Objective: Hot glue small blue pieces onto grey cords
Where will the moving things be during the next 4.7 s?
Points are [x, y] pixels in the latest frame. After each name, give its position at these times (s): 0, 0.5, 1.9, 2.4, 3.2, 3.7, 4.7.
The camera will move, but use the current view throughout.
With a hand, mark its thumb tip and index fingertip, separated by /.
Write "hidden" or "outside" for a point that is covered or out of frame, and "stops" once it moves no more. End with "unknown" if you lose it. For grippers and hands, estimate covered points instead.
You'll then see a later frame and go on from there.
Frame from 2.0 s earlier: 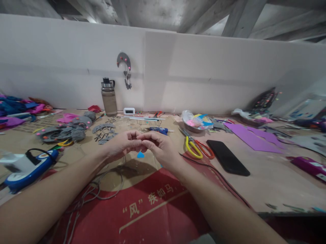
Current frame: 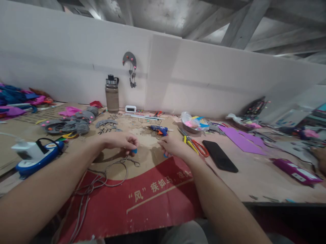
bunch of grey cords: [97, 181] [97, 181] [98, 158] [97, 156] [95, 151] [97, 154] [96, 158]
left hand: [138, 150]/[136, 150] [127, 159]/[134, 157] [118, 111]/[115, 113] [113, 102]/[109, 107] [109, 99]/[105, 103] [113, 101]/[110, 104] [112, 102]/[109, 105]
right hand: [155, 143]/[161, 149] [153, 138]/[148, 137] [112, 202]/[99, 177] outside [126, 148]/[128, 139] [132, 209]/[117, 184] outside

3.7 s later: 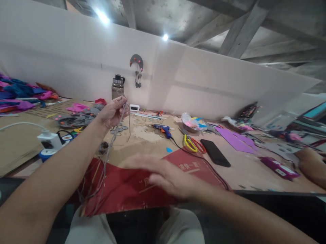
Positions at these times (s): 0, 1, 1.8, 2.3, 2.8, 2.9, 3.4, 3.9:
bunch of grey cords: [111, 146] [108, 149] [111, 171] stops
small blue piece: hidden hidden [134, 131] [151, 126] [147, 126] [146, 131] [144, 137] [144, 137]
left hand: [126, 99]/[125, 102] [125, 100]/[123, 103] [134, 133]/[141, 128] [144, 129]/[144, 129] [149, 127]/[145, 131] [147, 131]/[141, 136] [150, 130]/[149, 132] [153, 130]/[148, 133]
right hand: [148, 186]/[133, 169] outside [145, 126]/[143, 124] [150, 128]/[152, 130] [149, 128]/[150, 131] stops

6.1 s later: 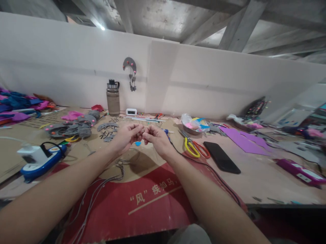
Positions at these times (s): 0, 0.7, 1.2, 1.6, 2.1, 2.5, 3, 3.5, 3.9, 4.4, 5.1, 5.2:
left hand: [144, 127]/[144, 130] [144, 131]/[143, 130] [144, 135]/[145, 132] [142, 124]/[148, 131] [144, 128]/[146, 131] [145, 132]/[144, 128] [143, 126]/[144, 130] [146, 130]/[147, 131] [145, 130]/[146, 133] stops
right hand: [143, 134]/[146, 135] [143, 134]/[143, 134] [142, 136]/[145, 137] [143, 131]/[147, 135] [144, 130]/[144, 130] [143, 132]/[146, 135] [144, 131]/[144, 131] [145, 132]/[147, 136] [144, 132]/[144, 132] [142, 135]/[145, 136] [147, 128]/[145, 131] [144, 130]/[145, 132]

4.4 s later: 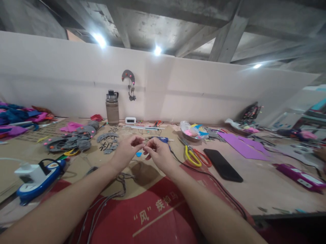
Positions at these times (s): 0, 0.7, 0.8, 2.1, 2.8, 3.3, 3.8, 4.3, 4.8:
short grey cord: hidden hidden hidden hidden hidden [144, 154] [140, 155] [135, 157] [138, 159]
left hand: [145, 144]/[144, 142] [144, 142]/[144, 140] [145, 142]/[144, 141] [144, 140]/[144, 141] [139, 139]/[137, 144] [142, 138]/[141, 144] [144, 141]/[142, 147] [141, 137]/[142, 141] [147, 144]/[141, 152]
right hand: [144, 147]/[146, 148] [148, 141]/[147, 143] [146, 143]/[146, 144] [149, 139]/[147, 143] [138, 161]/[138, 160] [150, 143]/[149, 147] [142, 149]/[142, 151] [143, 146]/[141, 145] [146, 143]/[144, 143]

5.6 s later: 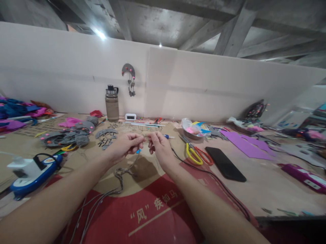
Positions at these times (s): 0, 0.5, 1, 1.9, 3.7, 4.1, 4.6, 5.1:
blue hot glue gun: [166, 137] [166, 137] [166, 137] [166, 137] [168, 118] [163, 115] [159, 126] [167, 120]
small blue piece: [138, 151] [138, 150] [138, 150] [140, 140] [134, 135] [133, 135] [131, 133] [136, 136]
short grey cord: [139, 153] [139, 153] hidden hidden [142, 163] stops
left hand: [145, 138]/[143, 145] [145, 138]/[145, 146] [139, 153]/[138, 153] [143, 141]/[140, 142] [136, 136]/[135, 137] [135, 135]/[133, 137] [132, 134]/[131, 136] [138, 137]/[136, 139]
right hand: [152, 134]/[148, 137] [147, 138]/[146, 139] [146, 141]/[146, 140] [145, 143]/[143, 143] [163, 129]/[164, 129] [161, 127]/[161, 123] [156, 138]/[155, 133] [164, 129]/[164, 126]

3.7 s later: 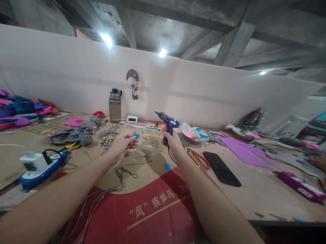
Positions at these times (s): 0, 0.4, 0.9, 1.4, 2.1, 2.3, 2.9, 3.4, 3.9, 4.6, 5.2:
blue hot glue gun: [168, 122] [164, 119] [160, 129] [168, 124] [178, 100] [171, 96] [167, 103] [191, 142] [232, 197] [181, 200] [163, 134]
small blue piece: [136, 136] [135, 136] [133, 134] [137, 137] [140, 140] [149, 159] [144, 182] [160, 191] [158, 212] [125, 200] [138, 156]
left hand: [138, 137]/[136, 138] [136, 136]/[135, 138] [134, 135]/[133, 137] [139, 139]/[137, 140] [142, 140]/[140, 143] [149, 160]/[150, 160] [147, 182]/[147, 184] [161, 189]/[161, 191] [161, 214]/[160, 216] [126, 199]/[128, 200] [138, 155]/[138, 155]
right hand: [164, 132]/[164, 132] [161, 130]/[162, 126] [157, 140]/[156, 135] [164, 131]/[165, 129] [173, 97]/[174, 94] [164, 94]/[165, 91] [160, 106]/[164, 105] [183, 148]/[186, 145] [215, 204]/[212, 204] [174, 233]/[166, 227] [159, 140]/[160, 133]

